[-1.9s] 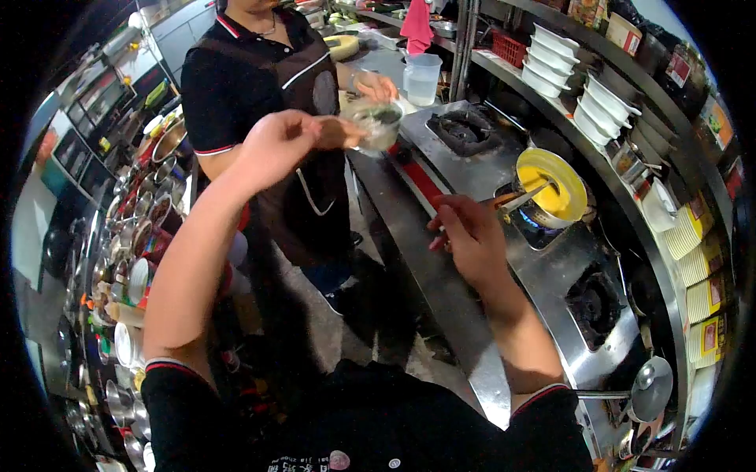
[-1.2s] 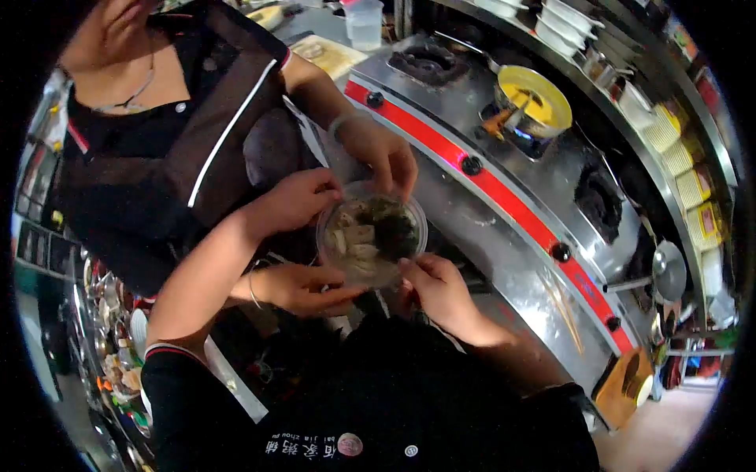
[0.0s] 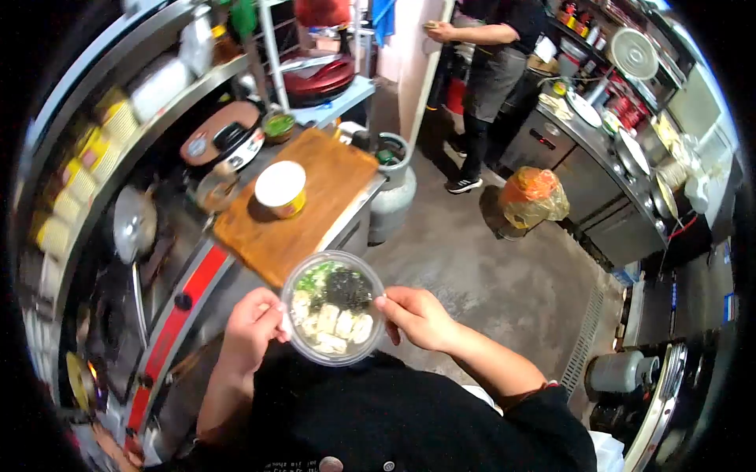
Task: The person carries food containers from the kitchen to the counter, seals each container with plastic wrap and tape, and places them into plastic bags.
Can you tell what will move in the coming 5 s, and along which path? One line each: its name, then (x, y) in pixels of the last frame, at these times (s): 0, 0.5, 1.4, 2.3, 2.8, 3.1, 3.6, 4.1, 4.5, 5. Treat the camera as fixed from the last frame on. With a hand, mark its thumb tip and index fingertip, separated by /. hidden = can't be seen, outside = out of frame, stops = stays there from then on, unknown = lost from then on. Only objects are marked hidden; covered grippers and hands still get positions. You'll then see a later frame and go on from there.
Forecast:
clear plastic bowl of wonton soup: (333, 308) (451, 157) (455, 74) (431, 60) (417, 37) (401, 22) (358, 11) (323, 8) (293, 24) (254, 28)
left hand: (281, 306)/(282, 311) (420, 148)/(418, 151) (434, 77)/(433, 78) (416, 64)/(417, 66) (406, 40)/(406, 41) (392, 26)/(391, 27) (350, 13)/(350, 14) (316, 11)/(317, 12) (287, 27)/(287, 27) (249, 31)/(249, 31)
right hand: (377, 303)/(384, 322) (479, 174)/(476, 190) (475, 81)/(476, 88) (444, 61)/(448, 66) (427, 37)/(430, 41) (412, 23)/(414, 25) (365, 11)/(368, 13) (329, 7)/(332, 8) (298, 21)/(301, 22) (258, 25)/(259, 27)

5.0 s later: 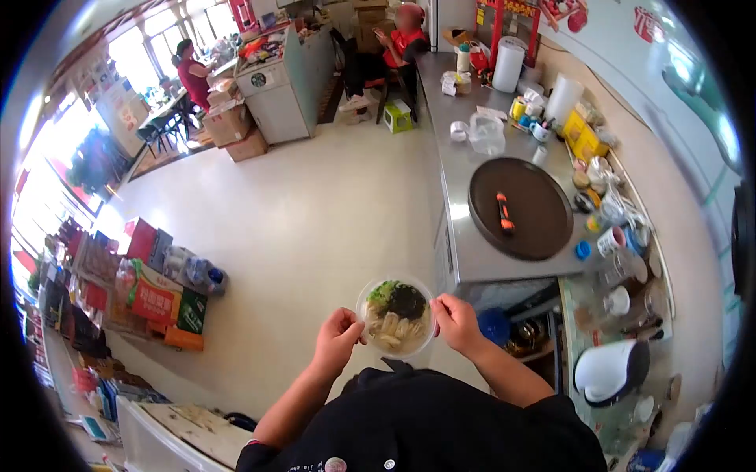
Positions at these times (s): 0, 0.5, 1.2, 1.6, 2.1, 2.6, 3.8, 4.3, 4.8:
clear plastic bowl of wonton soup: (397, 315) (403, 163) (446, 103) (452, 105) stops
clear round plastic lid: hidden hidden hidden hidden hidden (566, 75) (569, 75) (567, 72) (481, 75)
left hand: (361, 325)/(358, 325) (379, 163)/(377, 165) (434, 94)/(433, 95) (445, 94)/(445, 95) (440, 88)/(442, 90) (412, 87)/(412, 87) (412, 80)/(414, 79) (413, 82)/(416, 82) (461, 66)/(465, 67)
right hand: (434, 302)/(433, 315) (427, 153)/(428, 164) (458, 106)/(456, 112) (460, 111)/(456, 116) (503, 93)/(508, 97) (564, 80)/(566, 80) (564, 81)/(565, 82) (566, 76)/(567, 75) (494, 81)/(493, 81)

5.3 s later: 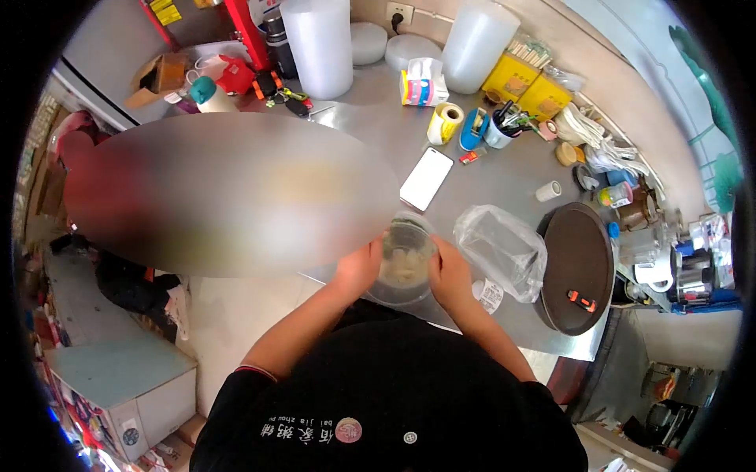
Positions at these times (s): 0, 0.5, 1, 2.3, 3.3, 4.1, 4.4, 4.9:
left hand: (380, 233)/(382, 227) (380, 218)/(381, 216) (376, 225)/(378, 219) (395, 250)/(386, 213) (383, 279)/(381, 285) (369, 270)/(368, 272) (363, 258)/(361, 258) (392, 225)/(389, 218)
right hand: (437, 257)/(437, 237) (434, 236)/(433, 221) (432, 241)/(430, 227) (415, 247)/(425, 224) (404, 288)/(406, 279) (428, 273)/(428, 272) (433, 256)/(431, 257) (407, 223)/(407, 221)

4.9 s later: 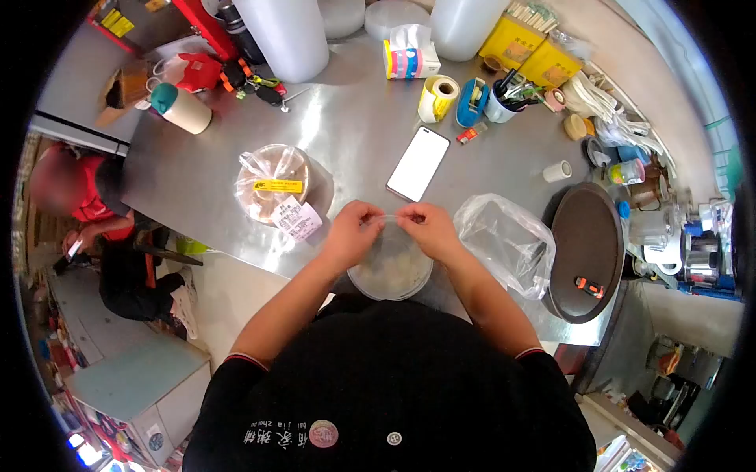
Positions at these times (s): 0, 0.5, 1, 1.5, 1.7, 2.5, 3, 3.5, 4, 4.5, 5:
small roll of plastic wrap: (556, 171) (556, 171) (556, 171) (556, 171) (556, 171) (556, 171) (557, 171) (456, 211) (388, 279) (382, 279) (430, 249)
left hand: (381, 225)/(378, 217) (379, 226)/(377, 218) (389, 242)/(377, 218) (388, 236)/(377, 217) (379, 221)/(374, 218) (379, 230)/(372, 210) (404, 303)/(415, 225) (419, 245)/(415, 207) (380, 311)/(381, 268) (358, 252)/(365, 249) (328, 198)/(323, 195)
right hand: (399, 223)/(399, 218) (401, 223)/(400, 215) (400, 223)/(399, 214) (401, 223)/(399, 215) (398, 220)/(398, 214) (429, 214)/(431, 208) (552, 164)/(574, 164) (461, 244)/(470, 193) (380, 306)/(391, 260) (385, 301)/(379, 266) (428, 270)/(430, 235)

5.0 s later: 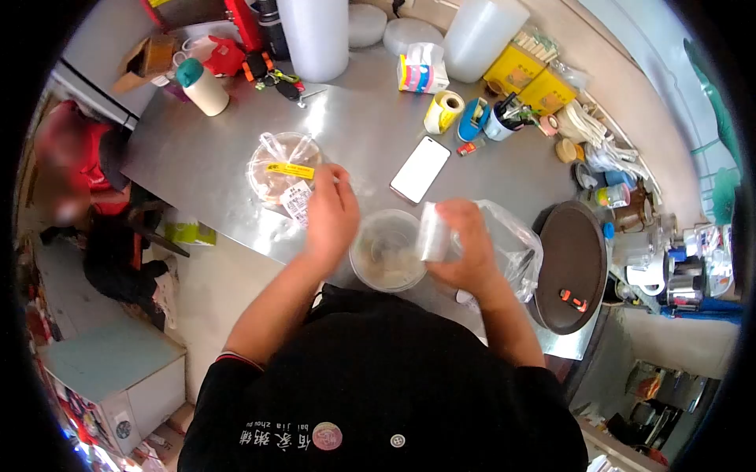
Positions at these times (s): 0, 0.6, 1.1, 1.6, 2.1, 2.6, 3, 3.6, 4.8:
clear plastic bowl of wonton soup: (389, 251) (389, 251) (383, 254) (377, 238) (372, 234) (363, 234) (387, 237) (373, 255) (373, 250)
clear round plastic lid: (389, 249) (389, 249) (384, 251) (377, 236) (373, 231) (363, 231) (387, 235) (374, 252) (373, 248)
small roll of plastic wrap: (435, 232) (447, 257) (432, 286) (412, 287) (417, 252) (423, 256) (428, 268) (429, 238) (407, 296)
left hand: (346, 178)/(340, 175) (335, 217)/(336, 215) (343, 252)/(343, 256) (355, 260)/(362, 264) (338, 236)/(339, 236) (377, 198)/(372, 194) (353, 238)/(355, 238) (365, 214)/(359, 218) (339, 224)/(336, 228)
right hand: (431, 252)/(438, 214) (451, 254)/(447, 244) (437, 284)/(427, 264) (416, 283)/(422, 256) (416, 249)/(412, 224) (423, 259)/(423, 227) (425, 264)/(430, 229) (430, 236)/(437, 213) (411, 292)/(410, 276)

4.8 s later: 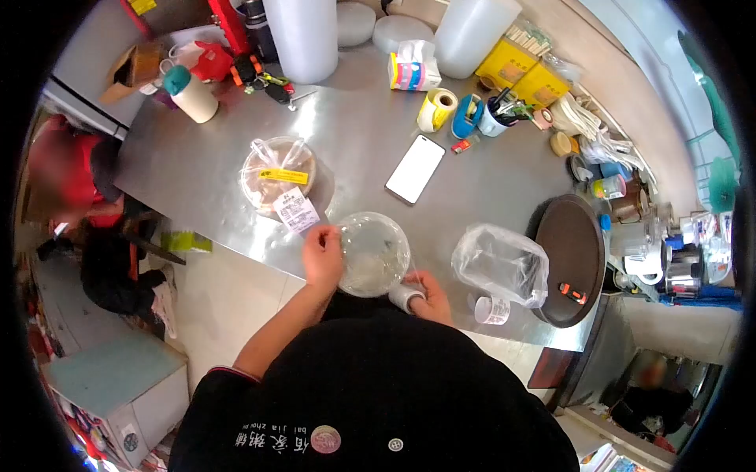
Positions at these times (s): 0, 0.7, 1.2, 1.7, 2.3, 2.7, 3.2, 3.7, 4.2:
clear plastic bowl of wonton soup: (371, 254) (383, 267) (391, 265) (396, 267) (392, 266) (371, 257) (371, 257) (375, 256) (397, 281)
clear round plastic lid: (371, 251) (383, 264) (392, 263) (397, 266) (392, 264) (371, 255) (371, 255) (375, 254) (400, 280)
small roll of plastic wrap: (408, 299) (403, 222) (402, 216) (419, 189) (408, 175) (478, 165) (505, 172) stops
left hand: (335, 229)/(333, 233) (379, 261)/(362, 230) (402, 256)/(394, 224) (405, 259)/(398, 231) (396, 258)/(395, 238) (372, 224)/(366, 204) (343, 262)/(328, 224) (370, 273)/(376, 239) (360, 265)/(359, 273)
right hand: (411, 294)/(409, 277) (403, 222)/(399, 206) (406, 209)/(393, 203) (422, 186)/(410, 174) (422, 161)/(416, 149) (489, 162)/(478, 155) (462, 197)/(476, 175) (381, 262)/(387, 226) (434, 291)/(433, 271)

